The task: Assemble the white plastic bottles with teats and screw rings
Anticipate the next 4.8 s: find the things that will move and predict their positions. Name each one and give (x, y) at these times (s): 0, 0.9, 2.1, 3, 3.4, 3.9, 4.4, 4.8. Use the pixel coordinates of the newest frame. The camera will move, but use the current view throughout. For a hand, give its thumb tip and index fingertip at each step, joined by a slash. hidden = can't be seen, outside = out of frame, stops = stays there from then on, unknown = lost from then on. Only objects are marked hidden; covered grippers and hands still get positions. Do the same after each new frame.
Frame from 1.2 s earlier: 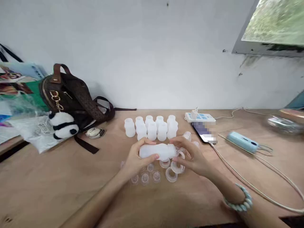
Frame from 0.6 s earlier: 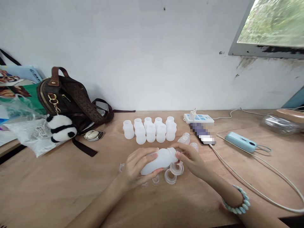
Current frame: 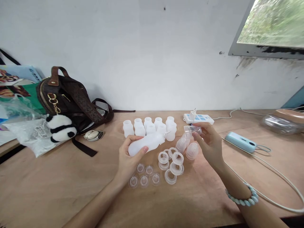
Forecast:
white plastic bottle: (144, 144) (155, 159) (126, 140) (129, 137) stops
screw ring with fitted teat: (162, 137) (173, 156) (125, 130) (128, 129) stops
clear dome cap: (191, 131) (181, 156) (124, 128) (127, 127) stops
clear silicone teat: hidden hidden (135, 161) (135, 161) (134, 161) (152, 154) (160, 159) (163, 157)
left hand: (147, 146)/(142, 142) (162, 164)/(155, 154) (132, 144)/(128, 134) unknown
right hand: (193, 132)/(192, 126) (169, 165)/(169, 152) (174, 151)/(177, 132) (166, 164)/(168, 164) (165, 169)/(166, 168) (172, 161)/(170, 165) (167, 164)/(163, 159) (169, 161)/(170, 157)

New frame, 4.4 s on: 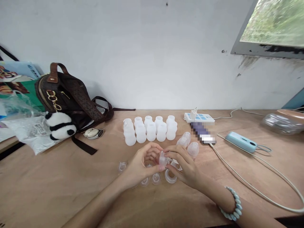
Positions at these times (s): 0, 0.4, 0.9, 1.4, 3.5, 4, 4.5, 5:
white plastic bottle: (128, 122) (128, 122) (128, 122) (128, 122) (112, 128) (150, 154) (152, 154) (150, 151)
clear silicone teat: (161, 158) (163, 156) (167, 161) (167, 165) (174, 156) (176, 154) (177, 154) (178, 151)
translucent screw ring: (163, 159) (163, 157) (164, 161) (161, 166) (167, 155) (169, 153) (170, 154) (172, 151)
left hand: (168, 167)/(163, 153) (166, 161)/(160, 152) (172, 173)/(166, 155) (166, 176)/(159, 164) (121, 131)/(103, 120) (155, 157)/(155, 147) (157, 160)/(158, 148) (154, 150)/(154, 144)
right hand: (168, 163)/(164, 158) (169, 161)/(171, 156) (170, 159)/(173, 166) (169, 162)/(175, 172) (167, 162)/(167, 150) (169, 157)/(169, 147) (168, 160)/(169, 149) (172, 156)/(170, 146)

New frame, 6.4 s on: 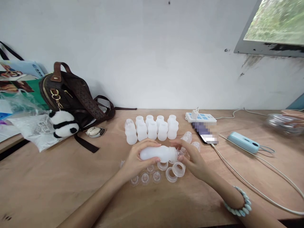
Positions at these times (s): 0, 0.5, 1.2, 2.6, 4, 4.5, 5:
white plastic bottle: (155, 154) (155, 154) (158, 156) (158, 155) (160, 158) (151, 151) (132, 143)
clear silicone teat: (179, 154) (179, 154) (180, 154) (183, 150) (183, 153) (172, 149) (131, 128)
translucent screw ring: (173, 154) (173, 154) (175, 154) (176, 151) (176, 154) (166, 148) (131, 132)
clear dome cap: hidden hidden hidden (186, 150) (184, 153) (172, 149) (131, 127)
left hand: (161, 158)/(161, 147) (162, 158)/(162, 148) (165, 166)/(162, 152) (165, 162)/(161, 148) (168, 167)/(164, 152) (155, 160)/(153, 148) (135, 148)/(131, 148)
right hand: (173, 157)/(170, 145) (172, 162)/(171, 143) (172, 160)/(173, 151) (178, 158)/(180, 142) (171, 164)/(179, 146) (171, 163)/(172, 140) (173, 158)/(173, 141)

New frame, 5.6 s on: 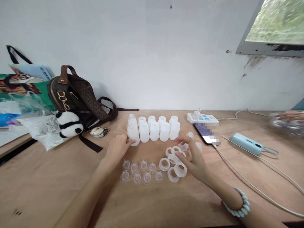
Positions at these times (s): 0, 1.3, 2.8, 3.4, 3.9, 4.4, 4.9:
clear silicone teat: (126, 165) (159, 155) (171, 160) (172, 159) (170, 161) (175, 157) (175, 159)
left hand: (135, 140)/(128, 144) (169, 162)/(165, 156) (174, 168)/(173, 154) (173, 166)/(170, 154) (168, 169)/(166, 156) (157, 147)/(155, 137) (147, 143)/(151, 132)
right hand: (177, 151)/(177, 141) (173, 157)/(168, 153) (173, 159)/(174, 161) (171, 161)/(176, 163) (173, 163)/(179, 167) (168, 165)/(167, 152) (168, 166)/(167, 153)

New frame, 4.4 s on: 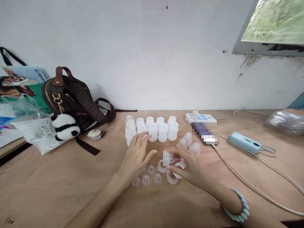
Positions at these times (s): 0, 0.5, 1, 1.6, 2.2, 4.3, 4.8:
white plastic bottle: (142, 130) (142, 134) (153, 150) (155, 154) (153, 157) (153, 155) (152, 155)
clear silicone teat: (173, 158) (173, 160) (175, 158) (178, 154) (175, 156) hidden hidden
translucent screw ring: (167, 158) (166, 160) (168, 157) (172, 153) (169, 155) hidden hidden
left hand: (155, 149)/(153, 138) (145, 145)/(148, 133) (153, 157)/(154, 144) (160, 162)/(162, 142) (161, 160)/(159, 150) (160, 160)/(156, 145) (160, 160)/(156, 145)
right hand: (166, 167)/(165, 153) (166, 168)/(165, 154) (168, 165)/(167, 152) (172, 161)/(171, 146) (173, 159)/(166, 148) unknown

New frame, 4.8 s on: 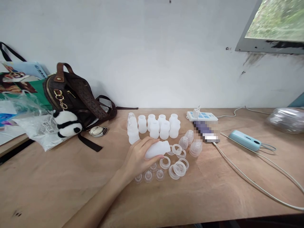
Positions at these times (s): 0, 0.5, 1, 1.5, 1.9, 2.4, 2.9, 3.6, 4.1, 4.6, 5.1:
white plastic bottle: (157, 150) (156, 149) (152, 144) (153, 149) (152, 152) (154, 151) (158, 156) (156, 154) (158, 151) (151, 145) (154, 146)
clear silicone teat: hidden (170, 218) (174, 145) (173, 144) (173, 145) (175, 149) (177, 155) (177, 152) (175, 146) (166, 130) (176, 137)
translucent screw ring: hidden (161, 218) (170, 144) (167, 145) (167, 146) (169, 150) (172, 155) (170, 152) (170, 147) (162, 135) (170, 139)
clear dome cap: (184, 142) (184, 142) (184, 142) (184, 142) (184, 142) (184, 142) (184, 142) hidden hidden (182, 140) (179, 136)
left hand: (163, 157)/(159, 141) (161, 154)/(158, 140) (159, 150)/(155, 137) (160, 150)/(159, 142) (159, 150)/(159, 145) (165, 157)/(162, 145) (168, 162)/(164, 149) (167, 160)/(163, 148) (165, 157)/(160, 142) (160, 148)/(153, 137) (162, 150)/(155, 141)

